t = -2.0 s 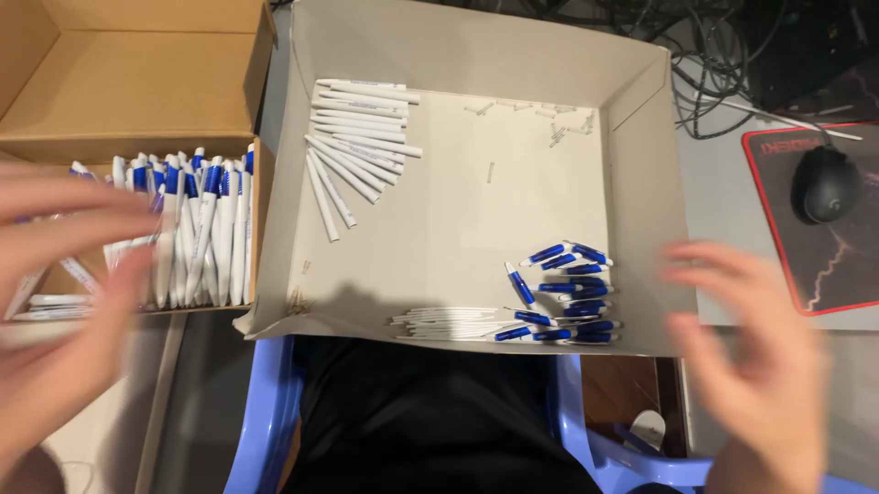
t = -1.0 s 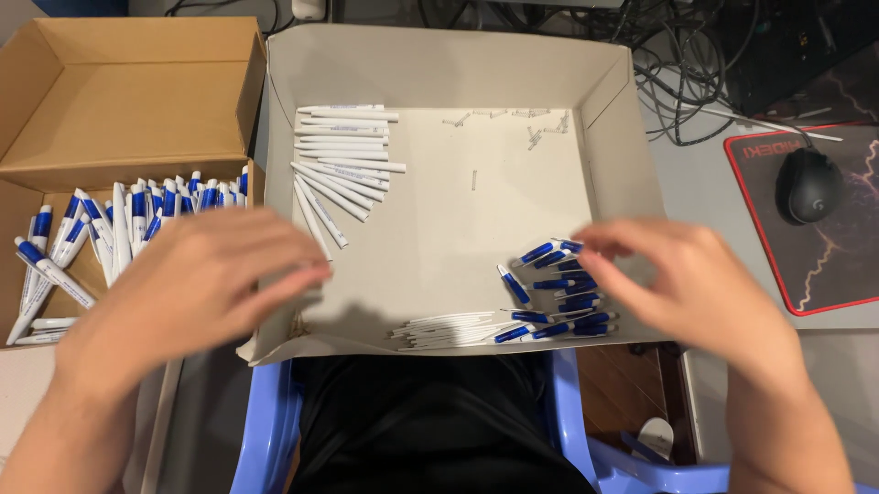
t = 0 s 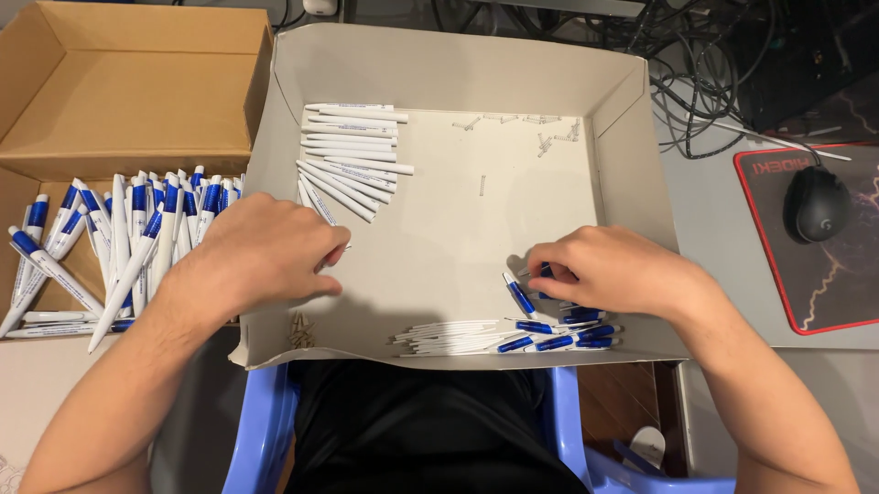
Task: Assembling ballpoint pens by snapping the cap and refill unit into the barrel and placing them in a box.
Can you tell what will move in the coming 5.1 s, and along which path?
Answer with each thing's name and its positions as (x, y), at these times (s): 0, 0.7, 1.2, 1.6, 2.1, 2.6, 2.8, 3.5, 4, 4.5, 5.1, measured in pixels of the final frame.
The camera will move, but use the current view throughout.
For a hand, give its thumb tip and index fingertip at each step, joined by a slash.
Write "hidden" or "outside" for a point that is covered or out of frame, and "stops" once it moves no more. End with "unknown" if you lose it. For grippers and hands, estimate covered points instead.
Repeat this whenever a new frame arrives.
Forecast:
thin white ink refill: hidden hidden hidden hidden hidden hidden hidden hidden hidden (429, 277) (421, 190)
thin white ink refill: hidden hidden hidden hidden hidden hidden (462, 323) (457, 309) (407, 263) (477, 297) (464, 291)
small bunch of white ink refills: hidden hidden hidden hidden (453, 327) (452, 316) (455, 320) (466, 322) (461, 290) (445, 303) (445, 303)
left hand: (332, 290)/(311, 269) (391, 335)/(367, 317) (397, 338)/(378, 322) (392, 322)/(370, 320) (395, 306)/(376, 314) (397, 280)/(380, 297) (399, 277)/(390, 278) (410, 321)/(419, 325) (416, 283)/(411, 312) (437, 263)/(431, 271) (434, 176)/(434, 170)
right hand: (544, 284)/(538, 285) (539, 301)/(539, 299) (538, 295)/(539, 299) (537, 294)/(538, 300) (538, 291)/(537, 297) (539, 291)/(536, 297) (538, 292)/(534, 296) (538, 291)/(531, 291) (538, 291)/(528, 287) (539, 291)/(528, 290) (504, 190)/(494, 177)

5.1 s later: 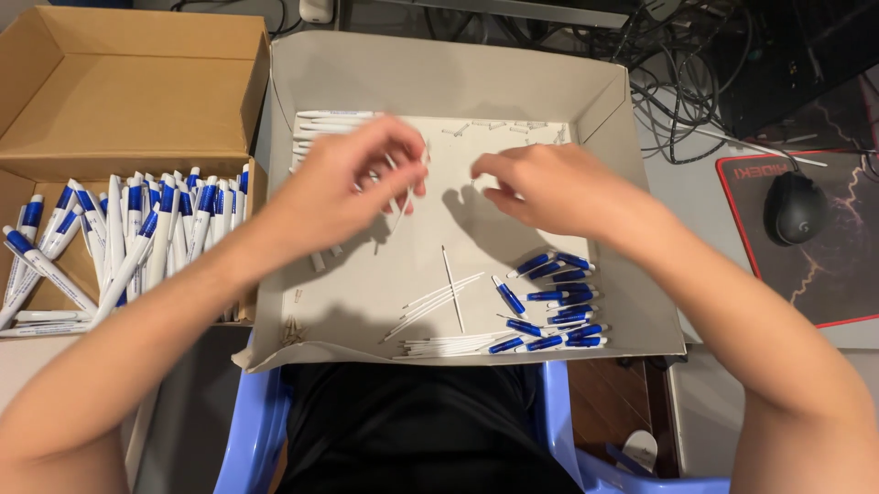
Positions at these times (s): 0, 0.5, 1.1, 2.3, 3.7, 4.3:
thin white ink refill: (409, 189) (423, 215) (426, 229) (424, 235) (415, 233) (430, 219)
small metal spring: hidden hidden (476, 191) (450, 219) (443, 207) (446, 206)
left hand: (421, 176)/(422, 170) (418, 227)/(428, 212) (421, 238)/(428, 232) (422, 244)/(436, 231) (420, 233)/(453, 203) (425, 224)/(429, 223)
right hand: (491, 191)/(482, 179) (494, 203)/(481, 190) (488, 188)/(483, 191) (463, 217)/(452, 220) (496, 295)/(523, 287) (494, 283)/(510, 279)

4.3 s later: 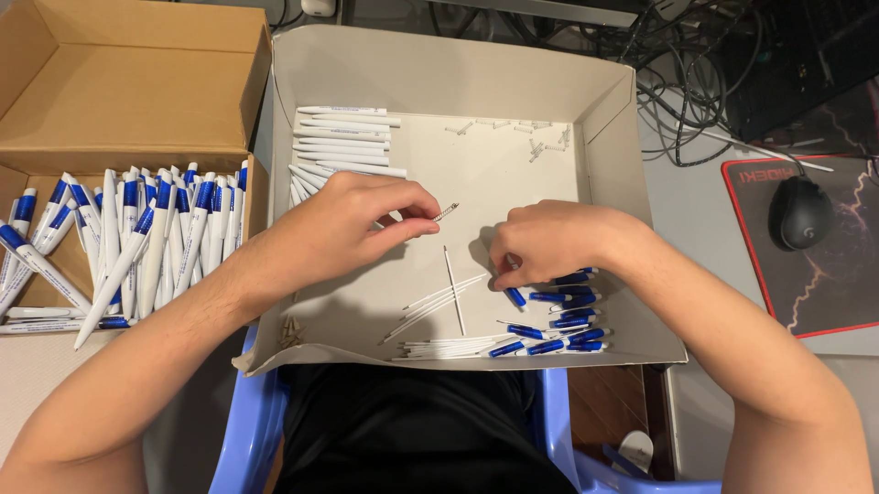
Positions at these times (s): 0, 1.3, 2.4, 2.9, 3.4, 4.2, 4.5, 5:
thin white ink refill: (434, 221) hidden (475, 206) (470, 213) stops
small metal spring: (450, 209) hidden (477, 187) (470, 204) (464, 201) (458, 196) stops
left hand: (429, 226)/(433, 225) (375, 308)/(372, 325) (449, 224)/(471, 178) (346, 179)/(347, 178) (338, 182)/(340, 178) (350, 106)/(386, 127) (359, 117)/(398, 138) (362, 121)/(400, 143)
right hand: (497, 285)/(513, 282) (490, 273)/(536, 270) (477, 229)/(477, 234) (479, 225)/(470, 227) (483, 226)/(465, 224) (480, 224)/(502, 235) (482, 225)/(492, 235) (483, 227)/(489, 233)

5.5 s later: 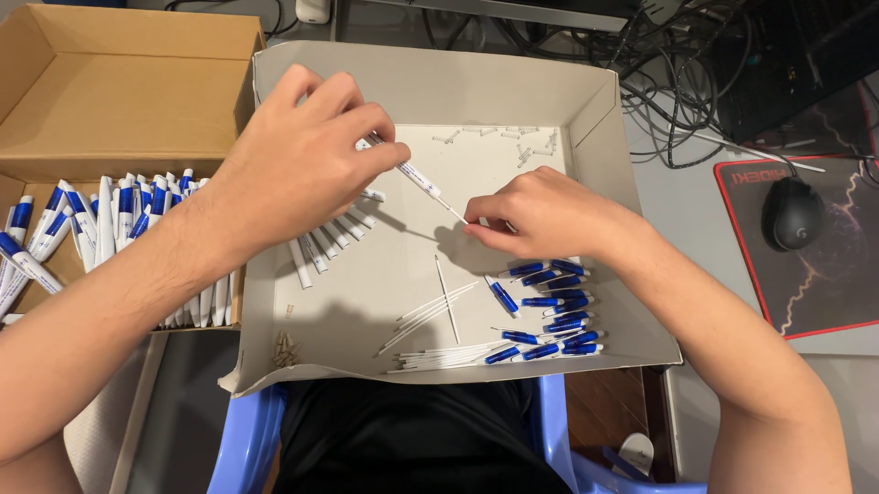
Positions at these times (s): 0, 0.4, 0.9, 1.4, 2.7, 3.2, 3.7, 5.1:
white pen barrel: (401, 163) (419, 198) (416, 203) (417, 214) (440, 231) stops
thin white ink refill: (456, 214) (475, 199) hidden hidden hidden hidden hidden hidden
left hand: (354, 138)/(386, 155) (407, 204)/(397, 201) (403, 223)/(406, 219) (406, 233)/(403, 229) (341, 279)/(321, 269) (301, 305)/(296, 311) (344, 274)/(347, 285) (437, 217)/(441, 229)
right hand: (473, 228)/(483, 234) (476, 200)/(476, 203) (469, 237)/(479, 227) (488, 294)/(509, 281) (457, 223)/(454, 219) (457, 224)/(450, 222) (457, 226)/(449, 223) (459, 226)/(462, 227)

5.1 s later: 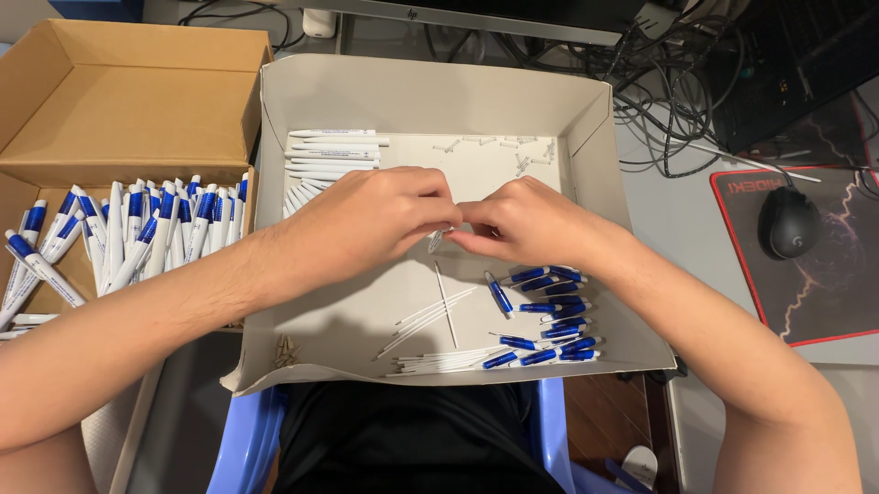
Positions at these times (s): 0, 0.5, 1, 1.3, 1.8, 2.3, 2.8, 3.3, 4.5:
blue pen cap with white clicker: (499, 295) (499, 295) (508, 295) (487, 229) (475, 183) (467, 196) (463, 206) (475, 206) (461, 254)
white pen barrel: (437, 239) (435, 238) (432, 232) (436, 216) (388, 186) (400, 201) (407, 211) (421, 212) (420, 258)
left hand: (437, 222)/(440, 234) (441, 221)/(450, 231) (432, 231)/(448, 216) (431, 219)/(441, 197) (405, 188)/(426, 177) (413, 203)/(434, 195) (423, 213)/(438, 210) (435, 217)/(447, 213) (442, 263)/(448, 255)
right hand: (458, 232)/(462, 233) (457, 238)/(460, 227) (486, 291)/(507, 283) (480, 239)/(491, 242) (467, 192)/(460, 182) (465, 201)/(452, 190) (460, 214)/(448, 204) (467, 216)/(470, 201) (477, 251)/(473, 254)

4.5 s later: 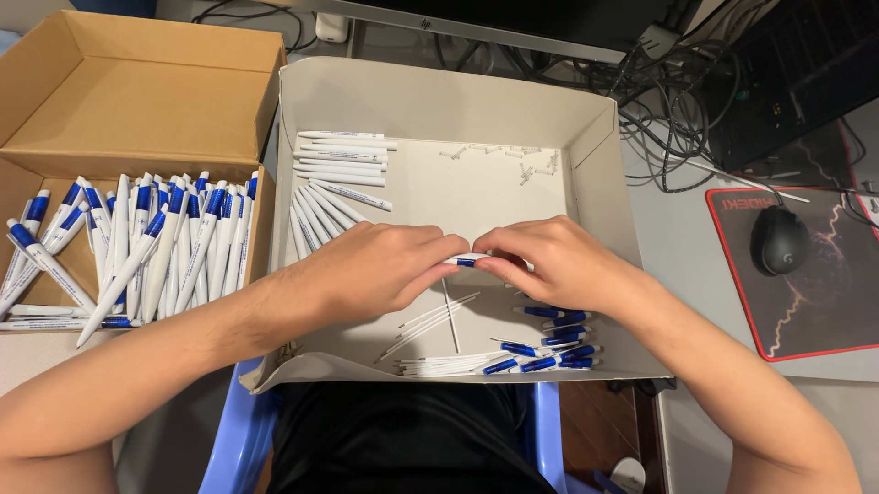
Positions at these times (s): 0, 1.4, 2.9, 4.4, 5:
right hand: (485, 257)/(480, 260) (481, 260)/(485, 267) (479, 269)/(477, 254) (487, 252)/(497, 274) (484, 264)/(496, 275)

